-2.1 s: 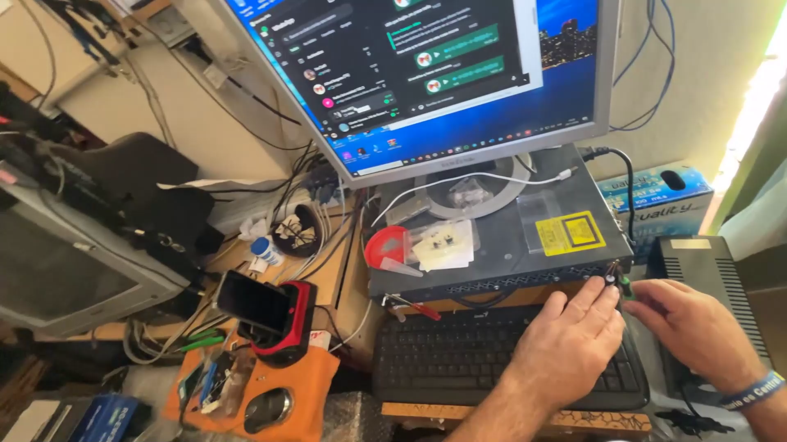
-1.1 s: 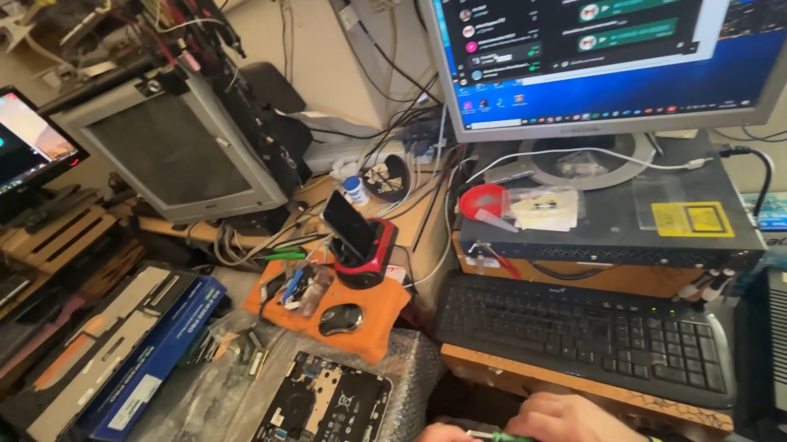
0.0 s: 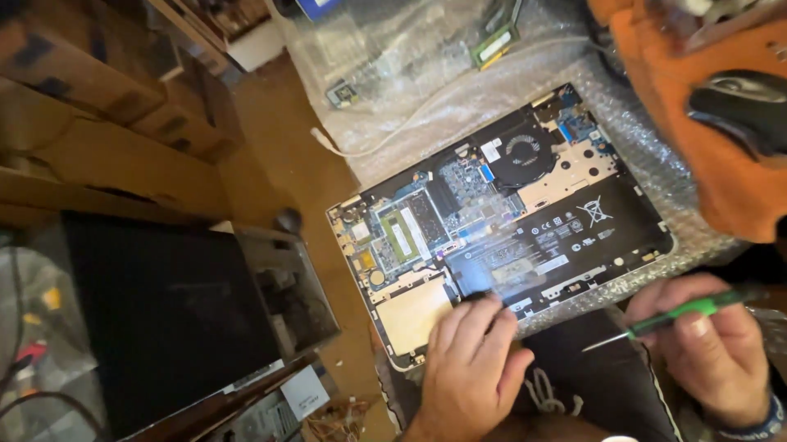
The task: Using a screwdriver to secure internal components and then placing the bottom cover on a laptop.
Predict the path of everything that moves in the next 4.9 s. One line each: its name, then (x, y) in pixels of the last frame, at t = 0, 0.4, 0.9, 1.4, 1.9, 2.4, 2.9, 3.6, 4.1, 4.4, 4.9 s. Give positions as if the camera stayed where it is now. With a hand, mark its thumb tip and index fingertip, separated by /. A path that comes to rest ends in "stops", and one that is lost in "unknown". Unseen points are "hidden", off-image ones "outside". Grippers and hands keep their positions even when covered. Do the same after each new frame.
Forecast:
green and black screwdriver: (674, 316) (654, 273) (625, 278) (616, 281) (598, 286) (593, 290) (588, 289) (602, 282) (607, 281) (621, 284) (634, 302)
left hand: (532, 352)/(515, 318) (518, 332)/(502, 303) (519, 328)/(506, 301) (512, 303)/(508, 308) (513, 305)/(515, 306) (514, 305)/(514, 305) (512, 305)/(514, 306) (510, 290)/(505, 276) (510, 281)/(509, 277) (513, 279)/(517, 278) (512, 291)/(507, 290)
right hand: (689, 323)/(664, 312) (656, 278)/(638, 270) (610, 285)/(615, 268) (603, 289)/(608, 270) (584, 294)/(589, 277) (577, 296)/(582, 280) (571, 296)/(573, 280) (593, 289)/(593, 277) (598, 289)/(597, 276) (609, 292)/(605, 279) (625, 314)/(622, 289)

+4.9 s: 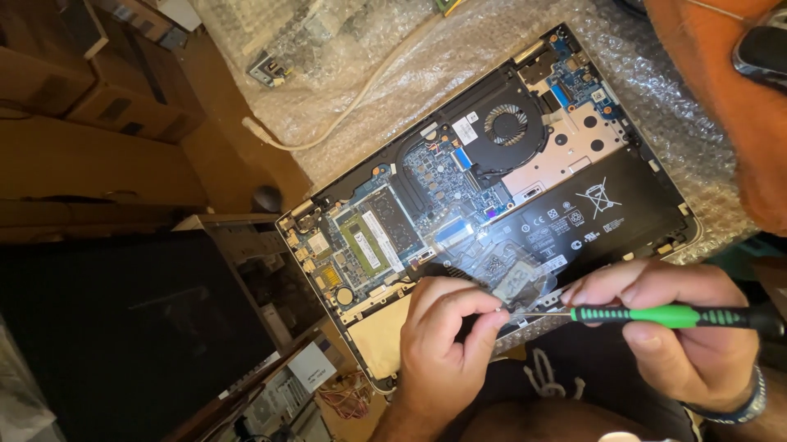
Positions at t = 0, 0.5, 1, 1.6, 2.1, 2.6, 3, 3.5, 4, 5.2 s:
green and black screwdriver: (649, 316) (632, 327) (627, 339) (647, 350) (683, 359) outside outside (762, 181) (722, 156) (705, 150)
left hand: (500, 305)/(494, 304) (510, 316)/(506, 314) (506, 324)/(501, 322) (524, 347)/(525, 344) (556, 343)/(549, 324) (669, 373)/(627, 322) (667, 336)/(661, 262) (652, 268)/(647, 245) (650, 269)/(647, 244) (639, 291)/(647, 243)
right hand: (637, 331)/(634, 297) (616, 345)/(614, 314) (609, 358)/(607, 328) (613, 370)/(712, 327) (662, 377)/(765, 358) outside outside (756, 201)/(776, 188) (726, 170)/(779, 135) (677, 180)/(751, 151)

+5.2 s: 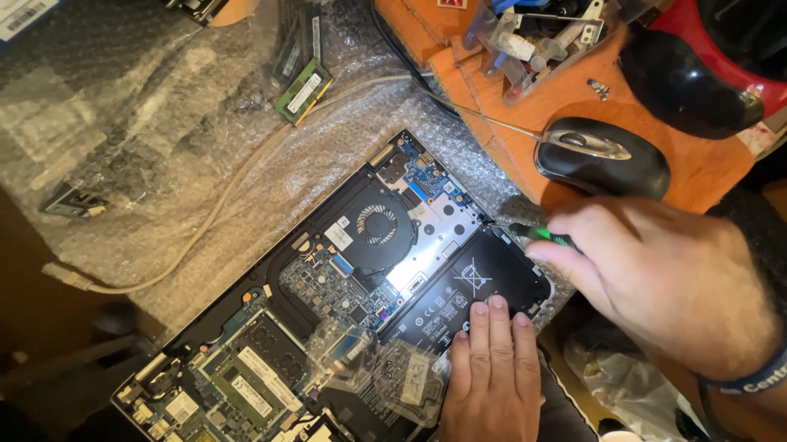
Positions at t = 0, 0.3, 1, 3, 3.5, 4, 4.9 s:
green and black screwdriver: (541, 233) (520, 224) (517, 218) (501, 226) (501, 224) (535, 258) (582, 306)
small clear plastic bag of screws: (381, 370) (381, 370) (381, 370) (381, 370) (381, 370) (381, 370) (379, 350)
left hand: (530, 367)/(523, 315) (540, 378)/(519, 314) (537, 379)/(519, 315) (411, 423)/(415, 402) (400, 427)/(411, 402) (413, 433)/(417, 405) (415, 409)/(417, 402)
right hand: (529, 260)/(572, 231) (548, 235)/(566, 218) (519, 240)/(559, 209) (523, 233)/(531, 194) (557, 220)/(540, 205) (507, 206)/(525, 203) (585, 326)/(585, 313)

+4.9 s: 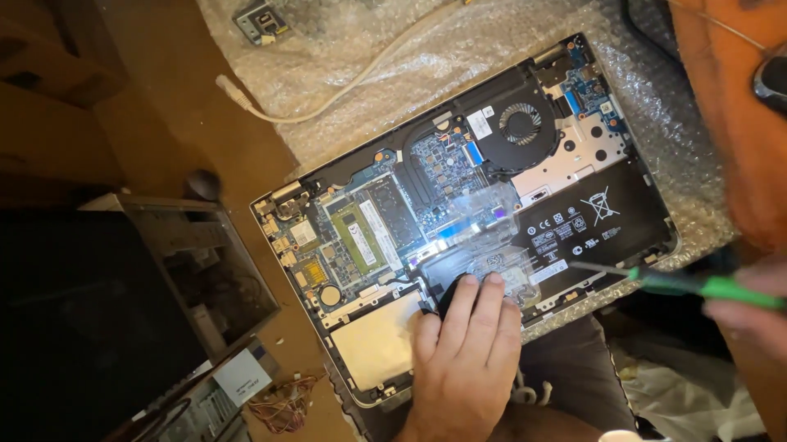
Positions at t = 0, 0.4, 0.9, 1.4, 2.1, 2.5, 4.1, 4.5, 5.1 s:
green and black screwdriver: (701, 286) (586, 300) (576, 296) (612, 317) (606, 309) (620, 311) (678, 318) (705, 321) (766, 306)
small clear plastic bag of screws: (492, 250) (489, 253) (487, 253) (489, 254) (507, 260) (509, 260) hidden hidden hidden
left hand: (513, 314)/(515, 309) (512, 313)/(512, 304) (508, 319)/(511, 304) (511, 316)/(505, 310) (509, 285)/(506, 272) (514, 283)/(511, 273) unknown
right hand: (697, 306)/(703, 293) (586, 314)/(596, 289) (575, 306)/(587, 287) (618, 341)/(632, 304) (614, 333)/(626, 294) (627, 336)/(643, 297) (670, 312)/(668, 298) (686, 312)/(676, 306) (784, 319)/(783, 300)

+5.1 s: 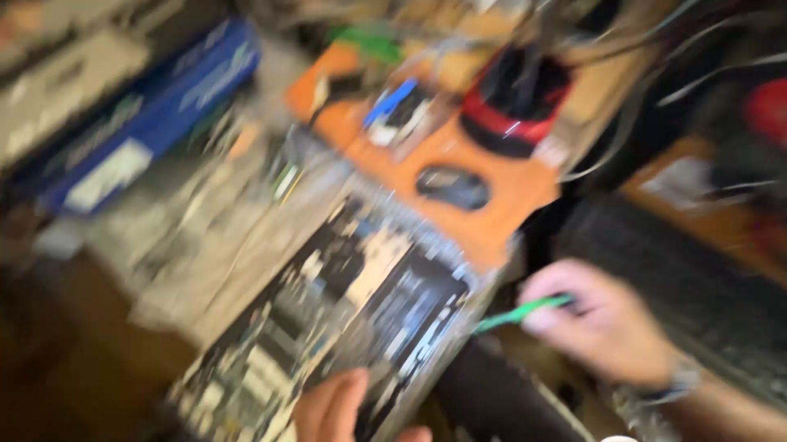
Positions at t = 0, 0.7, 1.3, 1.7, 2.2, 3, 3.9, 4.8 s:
green and black screwdriver: (516, 314) (494, 275) (486, 273) (481, 272) (482, 275) (471, 272) (476, 275) (528, 265)
left hand: (419, 426)/(358, 378) (496, 373)/(464, 332) (494, 374)/(462, 334) (494, 370)/(460, 332) (492, 376)/(461, 331) outside/(376, 441) (387, 415)/(376, 402) (363, 398)/(368, 391)
right hand: (527, 318)/(523, 305) (499, 284)/(499, 263) (487, 278)/(489, 268) (484, 277)/(491, 267) (477, 290)/(498, 265) (470, 295)/(510, 256) (489, 293)/(501, 260) (526, 274)/(537, 271)

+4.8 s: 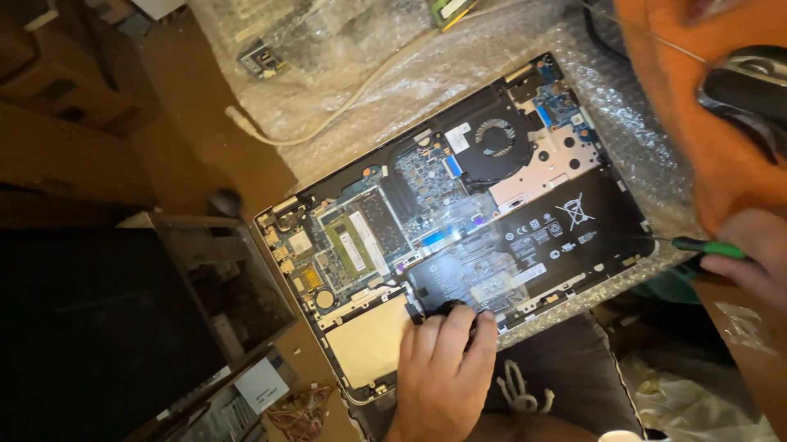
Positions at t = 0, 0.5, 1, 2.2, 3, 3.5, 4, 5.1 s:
green and black screwdriver: (711, 247) (712, 238) (672, 314) (617, 308) (572, 301) (586, 312) (608, 323) (603, 314)
small clear plastic bag of screws: (478, 262) (476, 266) (478, 261) (498, 253) (490, 252) (489, 254) (490, 255) (501, 253)
left hand: (484, 324)/(491, 318) (490, 321)/(489, 320) (485, 316)/(485, 316) (501, 316)/(498, 314) (497, 321)/(497, 311) (494, 320)/(498, 311) (502, 298)/(491, 279) (501, 297)/(501, 293)
right hand: (702, 255)/(719, 258) (732, 290)/(697, 244) (673, 342)/(680, 289) (626, 335)/(631, 291) (573, 313)/(585, 296) (589, 330)/(598, 299) (609, 346)/(620, 308) (607, 332)/(619, 299)

